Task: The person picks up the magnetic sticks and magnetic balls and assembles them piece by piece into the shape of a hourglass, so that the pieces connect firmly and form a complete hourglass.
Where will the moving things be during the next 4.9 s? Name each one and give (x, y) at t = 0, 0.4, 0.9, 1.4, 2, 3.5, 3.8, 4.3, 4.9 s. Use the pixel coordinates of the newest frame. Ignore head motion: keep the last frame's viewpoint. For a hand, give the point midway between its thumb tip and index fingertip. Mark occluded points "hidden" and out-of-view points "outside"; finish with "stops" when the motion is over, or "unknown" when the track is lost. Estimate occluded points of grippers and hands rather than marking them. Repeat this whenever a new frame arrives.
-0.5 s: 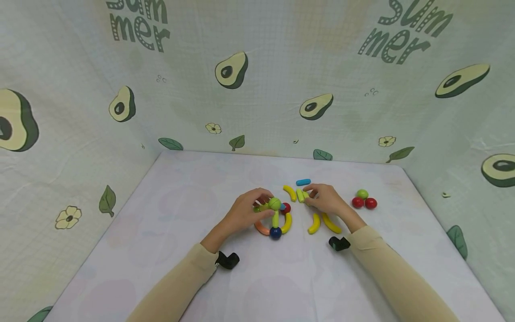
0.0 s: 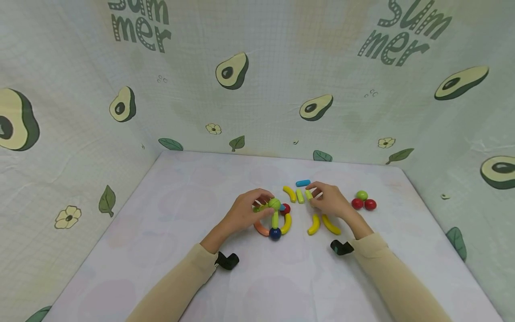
light green straight magnetic stick: (309, 195) (296, 189) (283, 188) (278, 192) (276, 194) stops
left hand: (275, 207) (275, 206) (274, 205) (273, 204) (273, 202) (273, 195) stops
right hand: (311, 197) (298, 191) (284, 190) (280, 193) (279, 194) (288, 192) (327, 193) (354, 201) (353, 208)

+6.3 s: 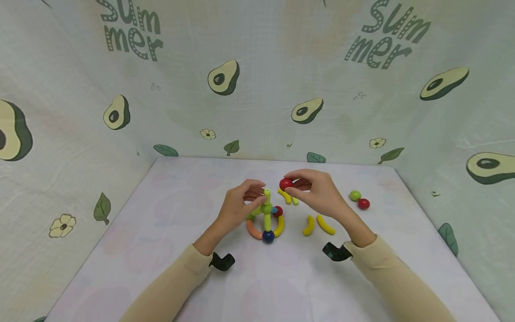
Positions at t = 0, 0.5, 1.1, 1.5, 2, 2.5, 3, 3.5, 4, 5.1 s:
light green straight magnetic stick: (267, 196) (268, 198) (268, 198) (267, 198) (262, 198) (259, 198) stops
red magnetic ball: (286, 184) (270, 185) (269, 185) (267, 185) (258, 186) (252, 188) (250, 188) (250, 189) (249, 188) (244, 190)
light green straight magnetic stick: (295, 200) (295, 200) (295, 200) (295, 200) (295, 200) (295, 200) (295, 198) (298, 199) (291, 190) (267, 197)
left hand: (267, 194) (266, 194) (265, 190) (266, 188) (257, 188) (251, 189) (250, 190) (250, 190) (249, 190) (244, 191)
right hand: (288, 187) (273, 187) (271, 189) (271, 189) (280, 187) (294, 191) (295, 196) (299, 200) (292, 193) (267, 197)

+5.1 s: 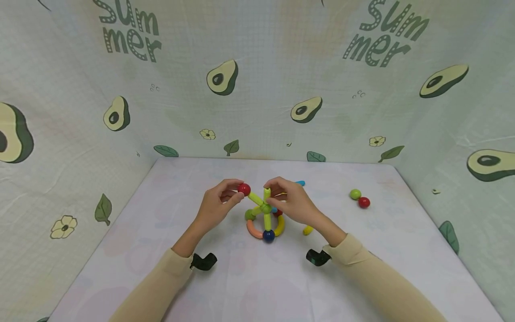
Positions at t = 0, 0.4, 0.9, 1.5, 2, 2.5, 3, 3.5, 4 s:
red magnetic ball: (364, 202) (364, 202) (364, 202) (364, 202) (364, 202) (363, 202) (360, 201) (314, 186) (272, 183)
right hand: (267, 196) (266, 197) (266, 198) (287, 194) (350, 194) (366, 203) (361, 204) (317, 189) (273, 187)

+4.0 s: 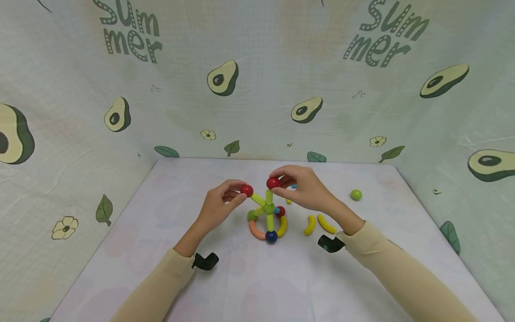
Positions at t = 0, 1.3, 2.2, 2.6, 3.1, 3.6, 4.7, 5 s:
yellow curved magnetic stick: (288, 199) (288, 199) (286, 194) (286, 193) (289, 196) (289, 188) (266, 166) (266, 166)
right hand: (273, 187) (291, 193) (289, 194) (286, 195) (292, 199) (291, 192) (266, 165) (266, 167)

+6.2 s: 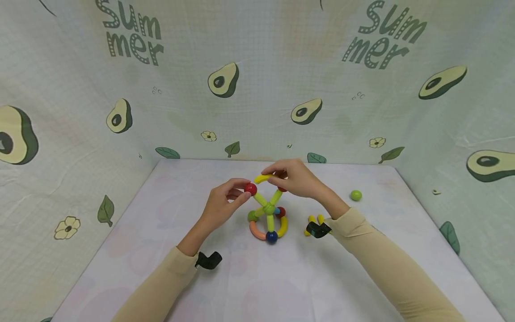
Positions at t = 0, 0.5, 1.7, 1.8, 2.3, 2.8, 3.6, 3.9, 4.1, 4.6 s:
red magnetic ball: (250, 189) (251, 191) (247, 196) (248, 197) (248, 199) (250, 200) stops
red magnetic ball: (283, 187) (283, 183) (273, 179) (271, 179) (267, 179) stops
yellow curved magnetic stick: (265, 177) (264, 180) (256, 181) (255, 181) (252, 183) stops
right hand: (266, 180) (266, 182) (269, 183) (269, 182) (266, 182) (266, 182) (290, 184) (298, 184) (300, 185) (298, 190)

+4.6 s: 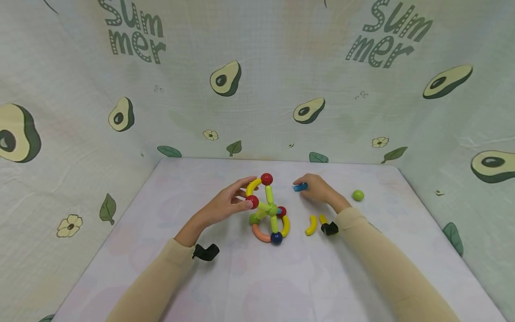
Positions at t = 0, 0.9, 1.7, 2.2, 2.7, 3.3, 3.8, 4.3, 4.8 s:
blue straight magnetic stick: (300, 187) (294, 185) (277, 190) (274, 194) stops
right hand: (300, 189) (295, 187) (277, 192) (274, 196) (273, 197) (297, 192) (349, 190) (363, 196) (361, 199)

